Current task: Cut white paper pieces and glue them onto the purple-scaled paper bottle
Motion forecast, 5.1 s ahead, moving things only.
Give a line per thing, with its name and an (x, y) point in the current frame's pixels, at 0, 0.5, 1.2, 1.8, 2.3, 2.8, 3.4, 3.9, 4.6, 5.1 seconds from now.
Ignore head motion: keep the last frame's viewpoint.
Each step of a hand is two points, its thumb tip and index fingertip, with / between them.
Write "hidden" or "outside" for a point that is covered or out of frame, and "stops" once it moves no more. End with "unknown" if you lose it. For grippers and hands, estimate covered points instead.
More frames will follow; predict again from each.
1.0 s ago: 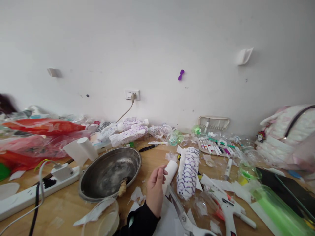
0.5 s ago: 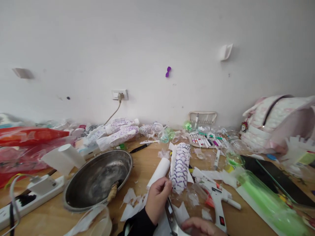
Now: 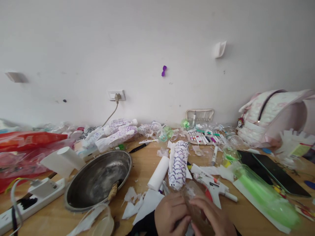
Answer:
white paper roll: (158, 173) (158, 173) (158, 173) (161, 168) (158, 163) (167, 179) (179, 198) (179, 194) (181, 195) (182, 193)
white glue gun with red trigger: (213, 188) (213, 188) (230, 198) (236, 203) stops
left hand: (192, 218)/(194, 226) (182, 203)/(185, 212) (181, 197)/(187, 200) (165, 177)/(168, 177) (156, 166)/(154, 161) (172, 184)/(168, 170) (182, 200)/(184, 181) (173, 188)/(175, 168) (178, 190)/(178, 177) (171, 184)/(171, 168)
right hand: (195, 219)/(189, 207) (223, 195)/(217, 196) (228, 203)/(224, 203) (188, 202)/(190, 210) unknown

